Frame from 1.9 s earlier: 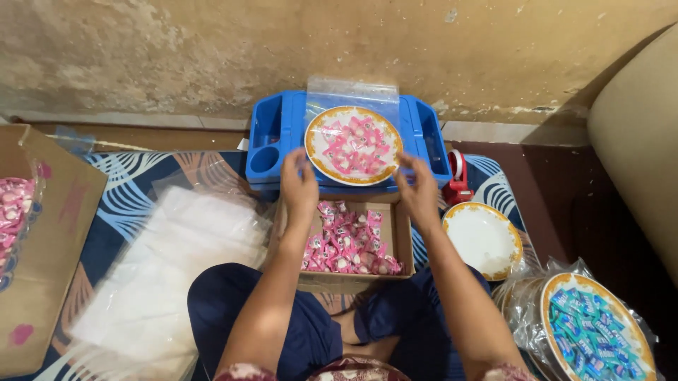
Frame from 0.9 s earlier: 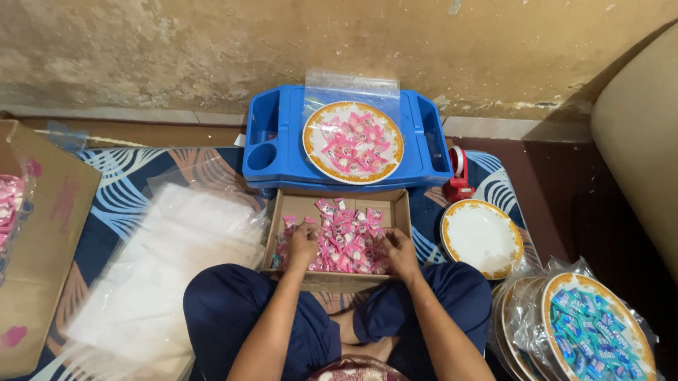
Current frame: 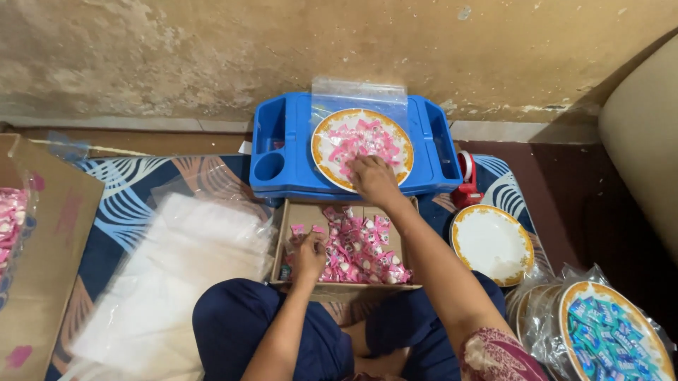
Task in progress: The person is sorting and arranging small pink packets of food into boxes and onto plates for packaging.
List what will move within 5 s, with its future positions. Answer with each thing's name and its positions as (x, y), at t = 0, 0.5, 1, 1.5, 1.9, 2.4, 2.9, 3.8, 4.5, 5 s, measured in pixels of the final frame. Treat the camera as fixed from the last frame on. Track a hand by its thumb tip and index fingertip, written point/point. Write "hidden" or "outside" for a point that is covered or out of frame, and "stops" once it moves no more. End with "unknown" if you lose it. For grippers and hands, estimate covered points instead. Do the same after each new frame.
left hand: (322, 246)/(325, 240) (323, 248)/(327, 243) (323, 249)/(328, 244) (325, 251)/(330, 246) (325, 252)/(331, 247) (326, 265)/(325, 246) (319, 256)/(321, 243) (315, 251)/(318, 238) (308, 211)/(312, 200) (333, 251)/(333, 226)
right hand: (352, 174)/(349, 166) (348, 168)/(344, 153) (345, 164)/(349, 153) (339, 168)/(341, 158) (341, 161)/(350, 141) (378, 265)/(380, 255) (385, 257)/(380, 250) (384, 255)/(380, 250) (398, 212)/(398, 206) (370, 248)/(364, 227)

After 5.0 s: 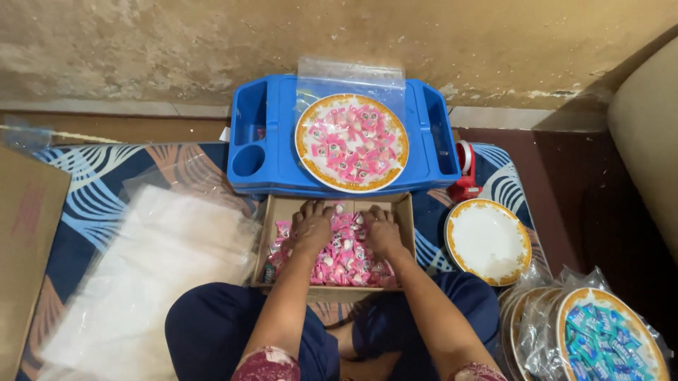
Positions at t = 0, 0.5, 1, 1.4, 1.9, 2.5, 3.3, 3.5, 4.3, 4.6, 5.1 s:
pink candy packets: hidden (321, 240) (322, 173) hidden hidden hidden hidden hidden hidden hidden hidden
pink candy packets: hidden (381, 246) (400, 185) hidden hidden hidden hidden hidden hidden hidden hidden
pink candy packets: hidden hidden hidden hidden (328, 243) (335, 178) hidden hidden hidden hidden hidden
pink candy packets: hidden hidden hidden hidden (381, 251) (398, 190) hidden hidden hidden hidden hidden
pink candy packets: hidden hidden hidden hidden hidden hidden hidden hidden (322, 241) (316, 237) (320, 125)
pink candy packets: hidden hidden hidden hidden hidden hidden hidden hidden (383, 249) (392, 244) (374, 143)
left hand: (329, 239)/(330, 212) (325, 245)/(321, 232) (326, 175)/(325, 165) (324, 229)/(322, 221) (329, 252)/(332, 235) (343, 179)/(342, 172) (321, 237)/(325, 229) (324, 240)/(326, 231) (321, 252)/(325, 240) (314, 238)/(317, 227) (314, 134)/(317, 115)
right hand: (368, 236)/(362, 213) (377, 251)/(380, 238) (414, 179)/(414, 153) (380, 232)/(384, 223) (374, 257)/(374, 249) (406, 182)/(406, 162) (352, 154)/(351, 141) (370, 180)/(364, 177) (383, 249)/(378, 241) (393, 245)/(391, 236) (376, 148)/(371, 130)

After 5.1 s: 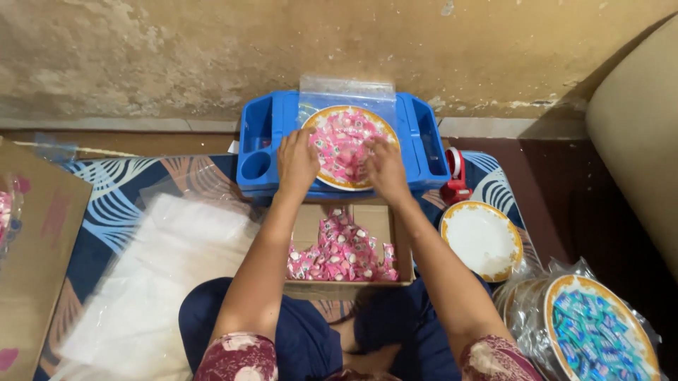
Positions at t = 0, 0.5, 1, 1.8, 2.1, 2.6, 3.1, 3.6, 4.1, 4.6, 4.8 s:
pink candy packets: hidden hidden hidden hidden hidden hidden (325, 245) (333, 227) hidden hidden hidden
pink candy packets: hidden hidden hidden hidden hidden hidden (374, 249) (391, 235) hidden hidden hidden
left hand: (312, 148)/(314, 131) (319, 157)/(319, 144) (322, 163)/(328, 146) (322, 142)/(325, 140) (318, 146)/(320, 140) (330, 263)/(338, 248) (322, 252)/(323, 237) (330, 231)/(337, 223) (317, 218)/(321, 212) (327, 256)/(330, 252) (323, 247)/(325, 241)
right hand: (367, 160)/(363, 143) (343, 170)/(341, 162) (341, 169)/(339, 161) (334, 157)/(334, 142) (340, 162)/(340, 148) (362, 268)/(365, 246) (379, 246)/(377, 243) (388, 234)/(388, 229) (378, 227)/(376, 215) (375, 257)/(371, 252) (380, 250)/(376, 246)

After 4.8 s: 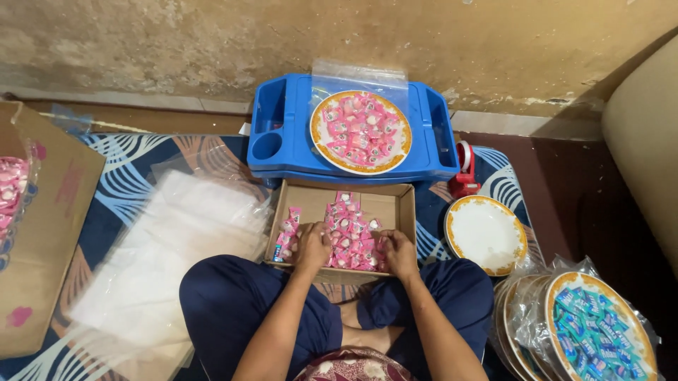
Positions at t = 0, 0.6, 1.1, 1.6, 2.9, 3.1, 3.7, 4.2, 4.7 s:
pink candy packets: (327, 235) (328, 140) hidden hidden hidden hidden hidden hidden hidden
pink candy packets: (383, 243) (386, 154) hidden hidden hidden hidden hidden hidden hidden
pink candy packets: hidden hidden hidden hidden hidden hidden (322, 232) (318, 201) hidden
pink candy packets: hidden hidden hidden hidden hidden hidden (382, 243) (384, 207) hidden
left hand: (326, 236)/(328, 230) (336, 146)/(332, 128) (333, 253)/(335, 238) (322, 246)/(326, 239) (337, 229)/(342, 211) (338, 239)/(343, 215) (323, 240)/(323, 223) (322, 199)/(324, 195) (324, 218)/(327, 215)
right hand: (382, 242)/(378, 238) (406, 146)/(414, 128) (369, 260)/(369, 245) (381, 246)/(382, 240) (371, 230)/(369, 219) (367, 236)/(364, 223) (383, 244)/(383, 241) (394, 207)/(392, 207) (382, 234)/(382, 227)

